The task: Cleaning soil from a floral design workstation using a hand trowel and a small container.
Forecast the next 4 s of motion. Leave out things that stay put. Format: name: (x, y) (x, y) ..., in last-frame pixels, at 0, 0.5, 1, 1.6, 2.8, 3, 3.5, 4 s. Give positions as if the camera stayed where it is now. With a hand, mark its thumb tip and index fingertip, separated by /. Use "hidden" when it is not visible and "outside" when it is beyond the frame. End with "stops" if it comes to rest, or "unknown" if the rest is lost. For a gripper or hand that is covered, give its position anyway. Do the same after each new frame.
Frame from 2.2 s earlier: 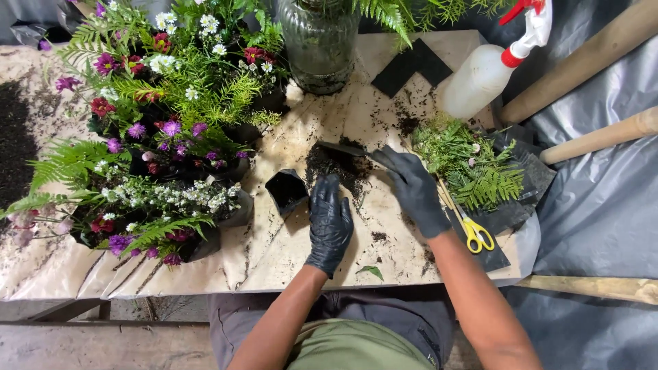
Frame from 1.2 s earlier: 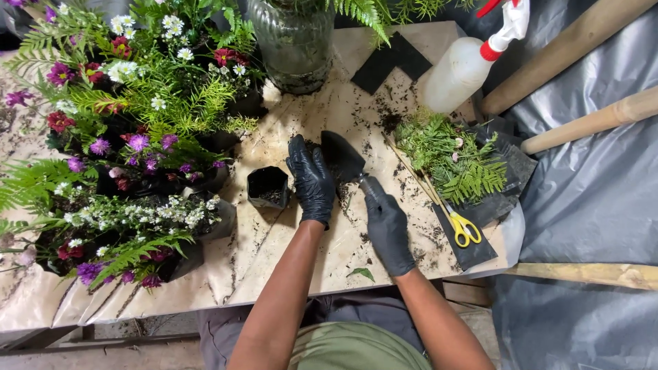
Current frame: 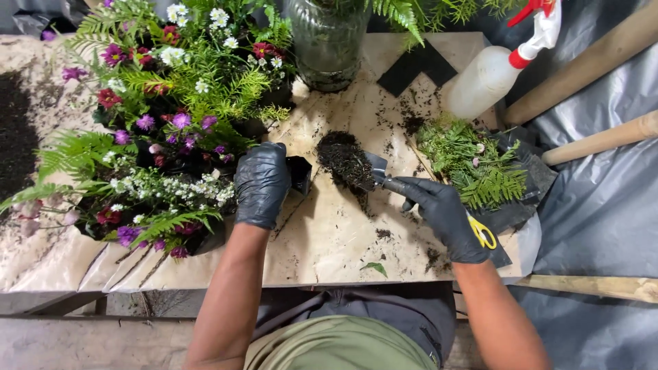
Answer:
black hand trowel: (370, 170) (335, 177) (300, 167) (387, 151) (392, 157) stops
small open black planting bag: (297, 175) (296, 176) (302, 172) (304, 174) (320, 172) (325, 175) (334, 180) (324, 183)
small pile of dark soil: (341, 156) (337, 143) stops
left hand: (288, 160)/(282, 149) (282, 158)/(284, 164) (287, 158)/(285, 162) (300, 181)/(297, 174) (303, 165)/(295, 172) (297, 166)/(288, 174) (323, 170)/(320, 171) (317, 177)/(308, 159)
right hand: (401, 188)/(395, 179) (370, 178)/(364, 176) (338, 150)/(346, 170) (408, 176)/(408, 170) (339, 181)/(333, 176) (347, 185)/(340, 178) (347, 192)/(341, 181) (432, 198)/(436, 196)

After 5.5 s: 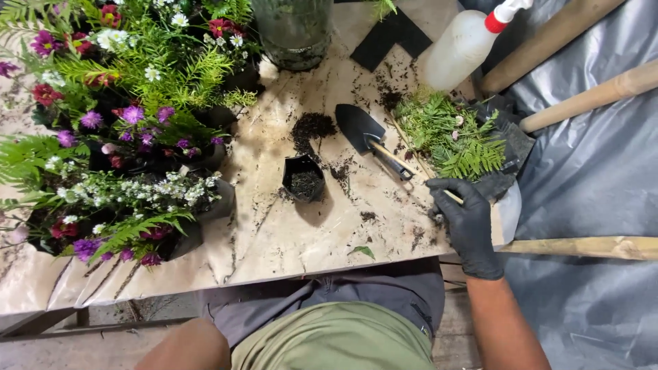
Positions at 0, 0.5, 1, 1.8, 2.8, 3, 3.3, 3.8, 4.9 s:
small open black planting bag: (303, 179) (303, 179) (303, 179) (304, 179) (315, 187) (313, 187) (311, 188) (315, 190) (324, 187)
thin wooden stick: (413, 172) (383, 181) (326, 182) (327, 174) (327, 175) (318, 172) (326, 169) (339, 184) (348, 180)
right hand: (435, 188)/(434, 178) (408, 177)/(401, 168) (328, 169)/(327, 169) (322, 168)/(323, 174) (331, 164)/(328, 164) (317, 165)/(316, 163) (327, 164)/(324, 162) (342, 170)/(340, 175) (351, 166)/(346, 168)

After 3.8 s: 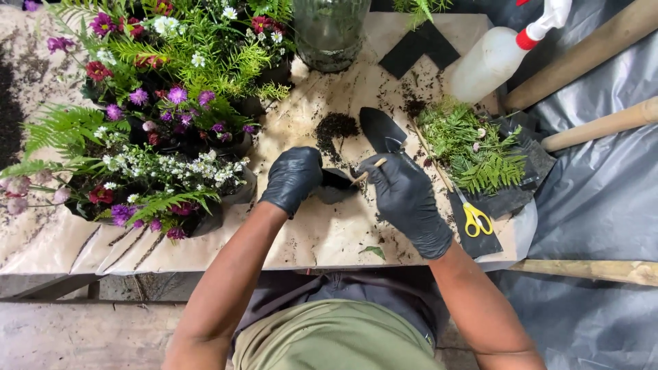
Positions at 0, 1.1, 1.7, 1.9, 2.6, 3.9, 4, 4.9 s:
black hand trowel: (387, 136) (387, 136) (387, 136) (387, 136) (387, 136) (313, 200) (325, 176) (402, 202)
small open black planting bag: (335, 184) (345, 181) (338, 181) (338, 178) (297, 173) (286, 128) (286, 126) (290, 176)
thin wooden stick: (368, 172) (379, 168) (361, 167) (376, 179) (454, 187) stops
left hand: (323, 168)/(322, 165) (347, 171)/(344, 160) (333, 159)/(335, 160) (325, 158)/(328, 156) (283, 158)/(279, 150) (280, 128)/(278, 120) (273, 130)/(272, 125) (278, 194)/(278, 191)
right hand: (368, 163)/(365, 169) (377, 160)/(372, 162) (355, 166)/(352, 166) (368, 184)/(366, 181) (442, 226)/(440, 220) (338, 219)/(335, 207) (342, 202)/(341, 191) (428, 223)/(422, 206)

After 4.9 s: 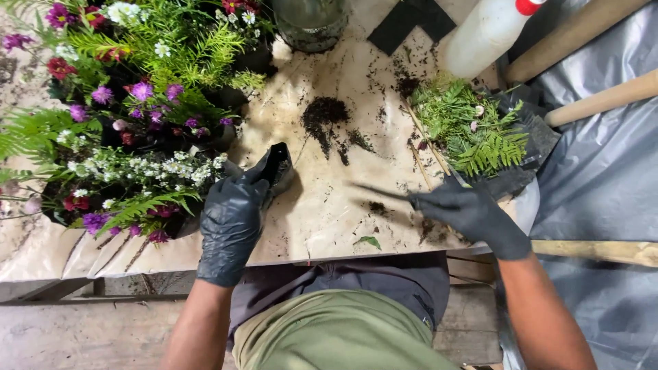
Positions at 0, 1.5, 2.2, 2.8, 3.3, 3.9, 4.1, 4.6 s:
black hand trowel: (391, 194) (428, 165) (434, 119) (384, 111) (403, 87) (405, 93) (425, 62) (397, 77)
left hand: (263, 190)/(263, 186) (337, 169)/(331, 146) (338, 147)/(316, 120) (337, 146)/(316, 119) stops
right hand: (420, 214)/(414, 196) (429, 201)/(435, 192) (424, 164)/(445, 148) (389, 140)/(399, 128) (400, 126)/(414, 113) (404, 128)/(416, 111) (418, 104)/(430, 92) (398, 118)/(407, 98)

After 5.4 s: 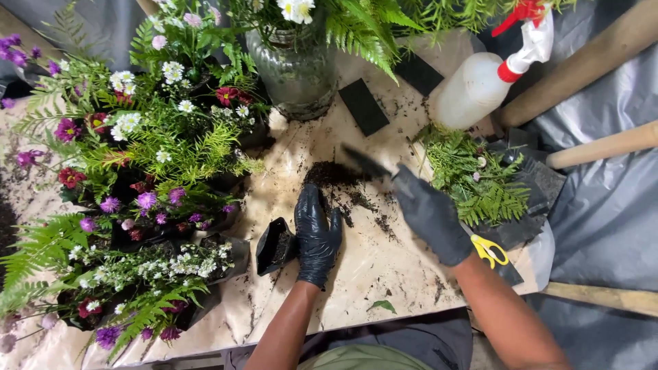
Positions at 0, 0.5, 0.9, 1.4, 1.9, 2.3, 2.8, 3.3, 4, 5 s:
black hand trowel: (372, 165) (396, 114) (335, 142) (305, 130) (296, 133) (296, 140) (298, 147) (276, 185) (346, 142) (375, 129)
left hand: (338, 210)/(317, 186) (338, 211)/(316, 187) (336, 210)/(312, 188) (333, 209)/(313, 187) (334, 208)/(316, 186) (335, 208)/(316, 187) (335, 208)/(316, 186) (336, 208)/(322, 189) (326, 203)/(310, 185) (337, 292)/(334, 269)
right hand: (395, 198)/(395, 170) (402, 146)/(410, 127) (361, 160)/(354, 135) (333, 142)/(319, 120) (319, 136)/(308, 121) (323, 139)/(302, 124) (322, 147)/(299, 130) (301, 170)/(278, 164) (378, 151)/(366, 135) (391, 153)/(391, 131)

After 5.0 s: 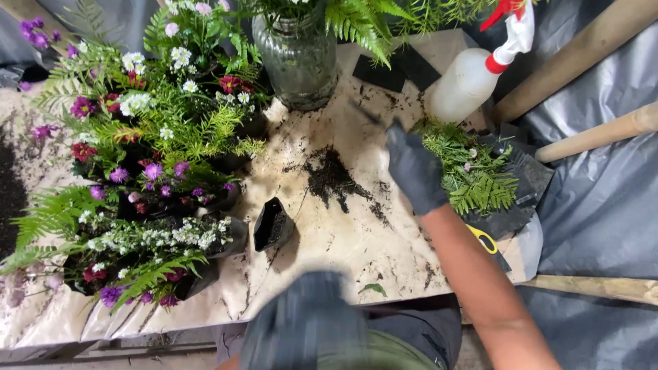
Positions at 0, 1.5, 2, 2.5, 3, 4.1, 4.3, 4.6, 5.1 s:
black hand trowel: (372, 118) (413, 143) (399, 133) (385, 138) (375, 205) (340, 167) (367, 169) (389, 243) (345, 225)
small pile of dark soil: (329, 175) (329, 175) (329, 175) (329, 175) (329, 175) (332, 188) stops
right hand: (387, 141)/(388, 121) (412, 182)/(432, 158) (403, 178)/(421, 151) (389, 177)/(401, 150) (391, 243)/(404, 212) (372, 178)/(362, 155) (401, 193)/(393, 168) (423, 252)/(413, 231) (378, 238)/(374, 224)

